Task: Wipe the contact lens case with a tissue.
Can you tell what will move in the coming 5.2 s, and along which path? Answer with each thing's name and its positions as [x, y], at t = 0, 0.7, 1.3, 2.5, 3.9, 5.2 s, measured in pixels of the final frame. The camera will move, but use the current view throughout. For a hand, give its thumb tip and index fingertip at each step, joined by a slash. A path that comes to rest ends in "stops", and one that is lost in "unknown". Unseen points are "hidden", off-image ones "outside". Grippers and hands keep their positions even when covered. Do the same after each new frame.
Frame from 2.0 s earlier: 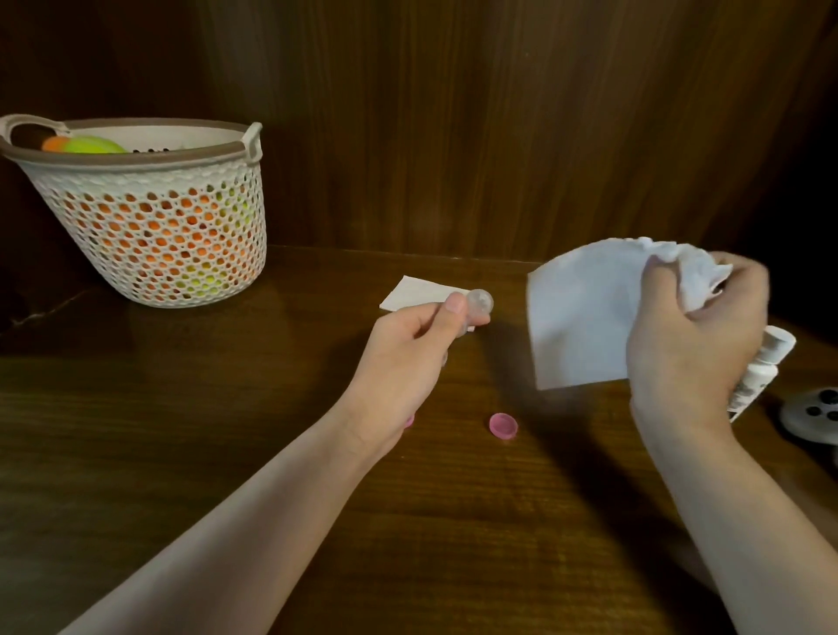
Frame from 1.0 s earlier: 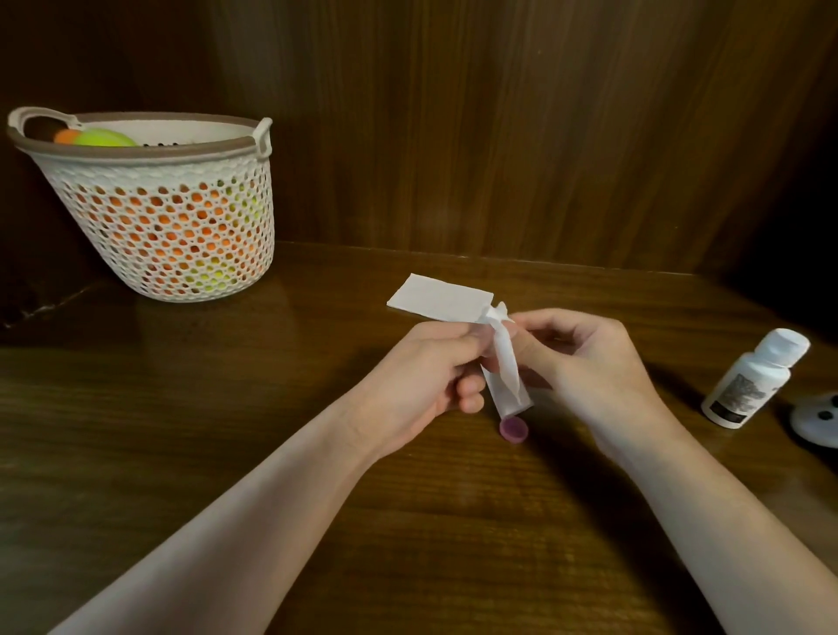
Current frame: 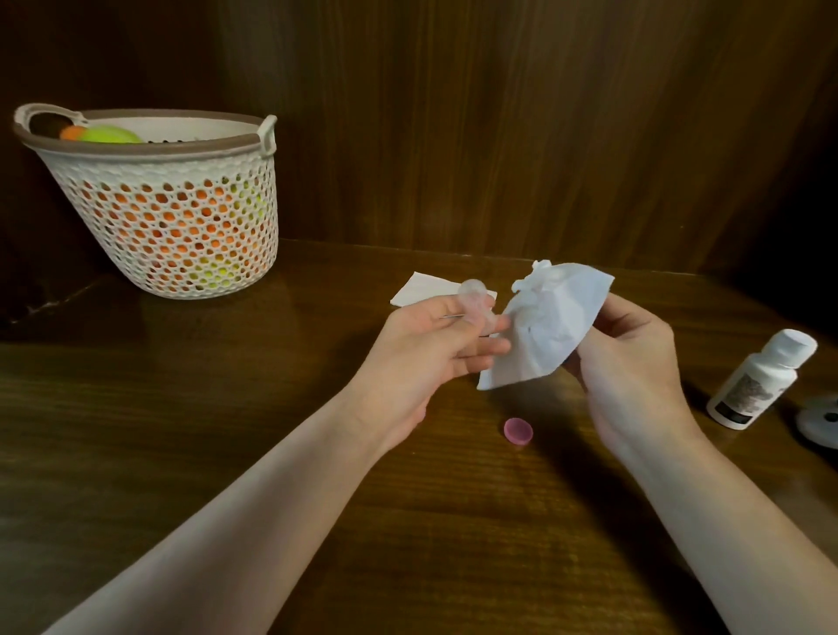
crumpled white tissue: [550, 321] [488, 344] [505, 324] [580, 331] [536, 341] [526, 346]
clear two-well contact lens case: [474, 297] hidden hidden hidden [516, 388] [516, 388]
pink lens case cap: [519, 431] [519, 431] [519, 431] [519, 431] hidden [488, 317]
left hand: [487, 313]/[492, 302] [468, 308]/[468, 313] [471, 292]/[493, 305] [529, 387]/[539, 370] [495, 334]/[494, 292] [480, 328]/[490, 301]
right hand: [547, 300]/[558, 276] [498, 312]/[498, 290] [530, 297]/[522, 285] [606, 291]/[606, 284] [502, 333]/[505, 322] [483, 357]/[499, 327]

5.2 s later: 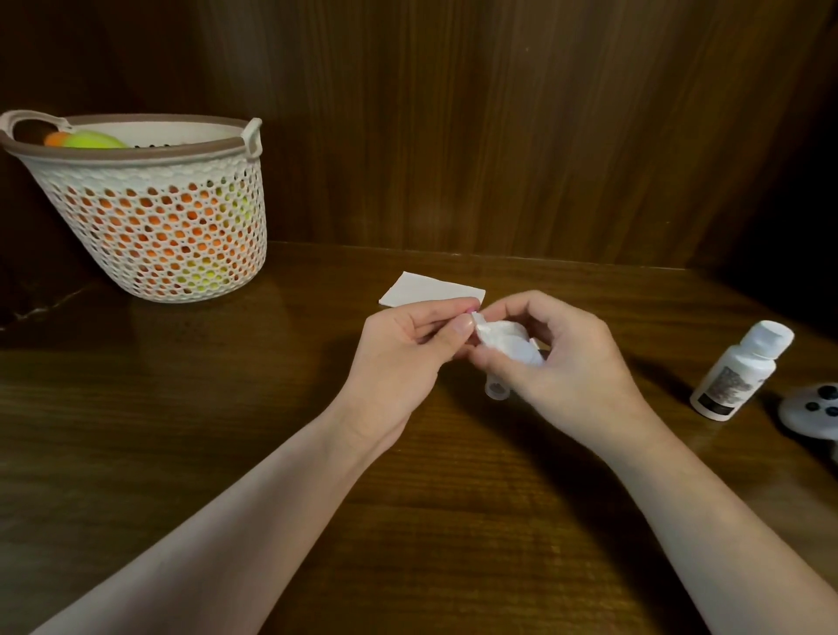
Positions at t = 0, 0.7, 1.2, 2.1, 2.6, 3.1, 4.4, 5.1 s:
crumpled white tissue: [508, 342] [525, 358] [529, 377] [530, 372] [527, 368] [520, 362] [518, 379] [512, 377]
pink lens case cap: [470, 314] [477, 317] [481, 320] [485, 317] [480, 318] hidden [486, 313] [484, 325]
left hand: [463, 325]/[473, 299] [471, 331]/[484, 304] [472, 333]/[483, 306] [472, 326]/[486, 301] [470, 319]/[477, 288] [484, 324]/[482, 298] [485, 324]/[490, 289] [468, 321]/[483, 290]
right hand: [466, 354]/[481, 324] [483, 330]/[487, 324] [487, 328]/[491, 326] [501, 315]/[504, 309] [495, 308]/[502, 301] [502, 304]/[502, 292] [505, 305]/[498, 299] [486, 315]/[484, 295]

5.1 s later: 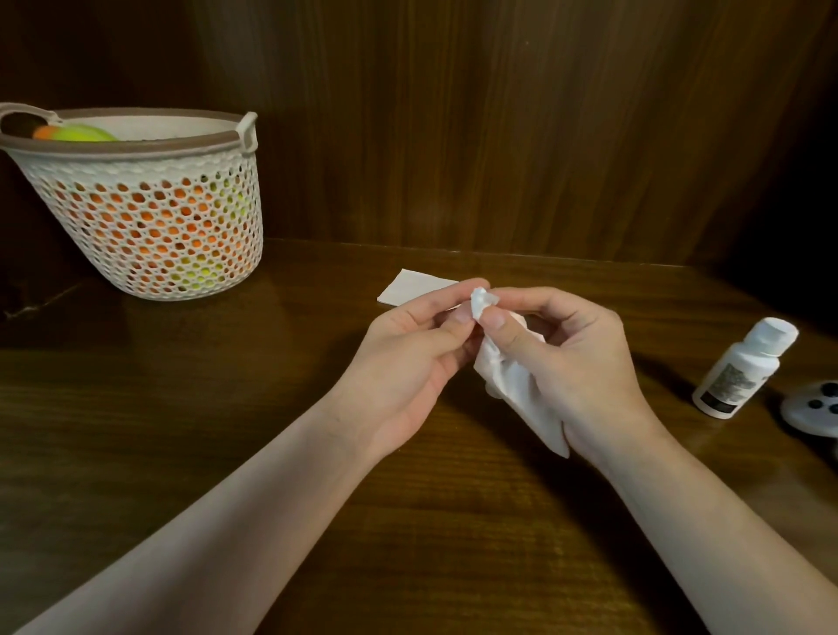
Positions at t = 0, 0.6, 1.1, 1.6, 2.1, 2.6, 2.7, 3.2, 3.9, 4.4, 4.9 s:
crumpled white tissue: [515, 376] [566, 355] [543, 369] [520, 379] [509, 389] [511, 395] [511, 392] [512, 390] [512, 390] [503, 386] [507, 379]
pink lens case cap: [485, 323] [484, 334] [487, 424] stops
pink lens case cap: hidden [404, 421] [402, 411] [399, 402] [456, 326] [468, 323] [471, 318] [472, 314] [474, 319] [478, 328] [483, 337]
left hand: [469, 318]/[484, 287] [475, 332]/[488, 296] [501, 432]/[519, 389] [411, 417]/[411, 394] [469, 332]/[468, 301] [463, 325]/[470, 301] [464, 326]/[472, 302] [468, 326]/[473, 301] [468, 331]/[478, 304] [476, 339]/[470, 295] [488, 349]/[467, 281]
right hand: [488, 312]/[485, 292] [566, 275]/[572, 263] [534, 292]/[536, 289] [504, 306]/[505, 304] [480, 324]/[478, 313] [472, 333]/[471, 330] [475, 327]/[475, 324] [482, 316]/[479, 315] [482, 319]/[481, 317] [476, 318]/[479, 312] [491, 312]/[485, 310]

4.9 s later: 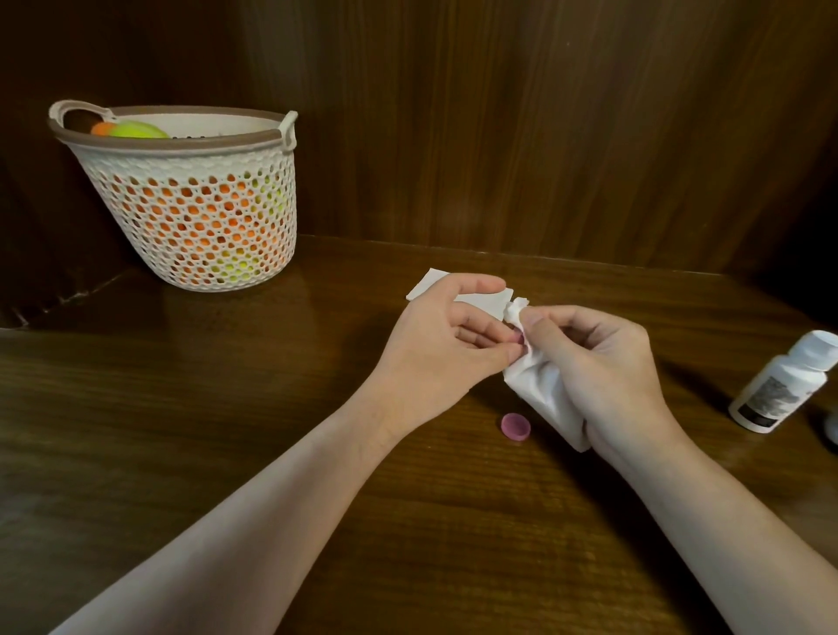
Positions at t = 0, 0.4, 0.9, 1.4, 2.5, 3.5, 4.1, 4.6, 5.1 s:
crumpled white tissue: [540, 381] [534, 382] [526, 375] [529, 375] [551, 348] [546, 377] [523, 345] [533, 368] [511, 358]
pink lens case cap: [519, 338] [516, 323] hidden hidden hidden [464, 411] stops
left hand: [522, 350]/[501, 282] [521, 325]/[500, 279] [491, 319]/[506, 302] [493, 317]/[515, 294] [478, 352]/[501, 339] [521, 343]/[523, 301] [486, 296]/[487, 258] [519, 315]/[511, 291] [450, 288]/[444, 293]
right hand: [525, 314]/[520, 311] [529, 312]/[522, 311] [514, 316]/[512, 299] [522, 312]/[518, 295] [556, 288]/[562, 278] [553, 289]/[533, 291] [534, 291]/[534, 281] [547, 294]/[533, 301] [563, 284]/[543, 311]

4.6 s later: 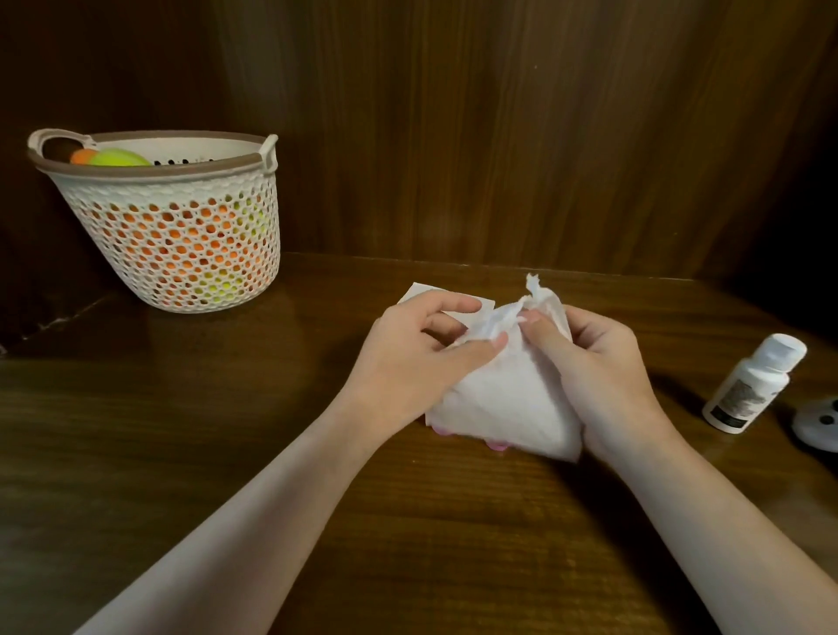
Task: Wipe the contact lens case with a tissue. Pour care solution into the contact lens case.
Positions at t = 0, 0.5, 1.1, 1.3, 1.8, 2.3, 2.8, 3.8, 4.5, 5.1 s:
crumpled white tissue: [511, 380] [490, 371] [505, 394] [497, 383] [506, 371] [499, 373] [513, 341] [559, 352] stops
white care solution bottle: [753, 385] [753, 385] [753, 385] [753, 385] [753, 385] [753, 385] [753, 385] hidden [568, 410] [524, 450]
left hand: [495, 329]/[488, 306] [430, 303]/[426, 308] [465, 306]/[478, 312] [425, 287]/[446, 295] [468, 341]/[432, 282] [462, 349]/[443, 273] [490, 339]/[454, 269] [625, 345]/[616, 357] [554, 322]/[546, 316] [485, 373]/[477, 386]
right hand: [522, 307]/[509, 315] [537, 297]/[519, 324] [529, 298]/[518, 336] [537, 298]/[522, 336] [517, 323]/[574, 296] [554, 330]/[552, 271] [529, 322]/[525, 311] [723, 329]/[813, 272] [510, 397]/[521, 372] [438, 423]/[460, 435]

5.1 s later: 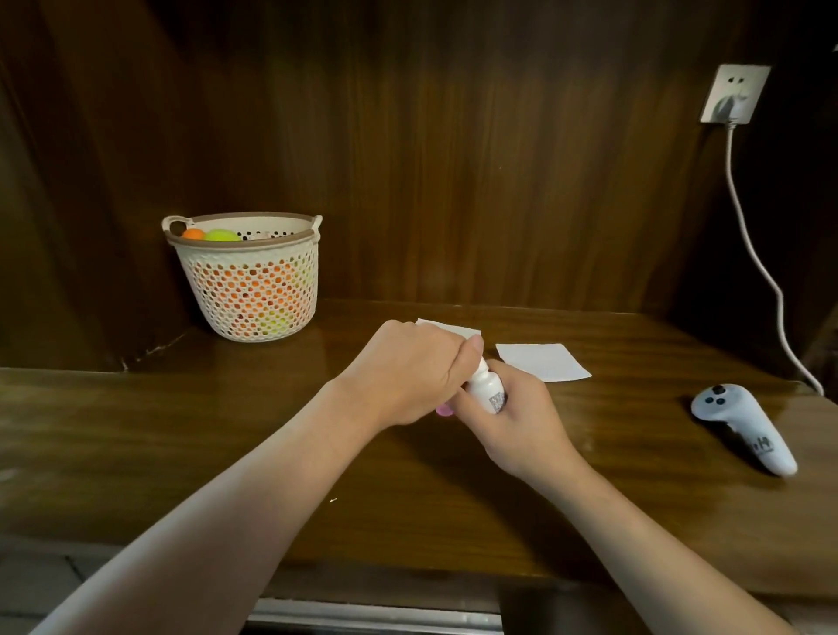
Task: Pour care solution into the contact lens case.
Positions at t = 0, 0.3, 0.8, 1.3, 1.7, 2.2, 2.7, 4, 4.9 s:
clear two-well contact lens case: [491, 387] [491, 387] [491, 387] [496, 381] [469, 421] [463, 434] stops
white care solution bottle: [487, 389] [511, 385] [558, 353] [566, 362] [564, 365] [555, 365] [554, 366] [520, 373] [533, 354]
left hand: [467, 357]/[463, 365] [482, 316]/[477, 366] [456, 358]/[457, 354] [501, 375]/[486, 367] [469, 421]/[480, 408] [487, 403]/[493, 391] [473, 407]/[483, 399] [508, 365]/[497, 354] [506, 352]/[497, 341]
right hand: [441, 384]/[454, 392] [465, 378]/[472, 380] [533, 351]/[561, 331] [543, 359]/[573, 343] [543, 359]/[572, 343] [530, 366]/[552, 346] [529, 366]/[553, 345] [506, 388]/[511, 357] [556, 338]/[548, 340]

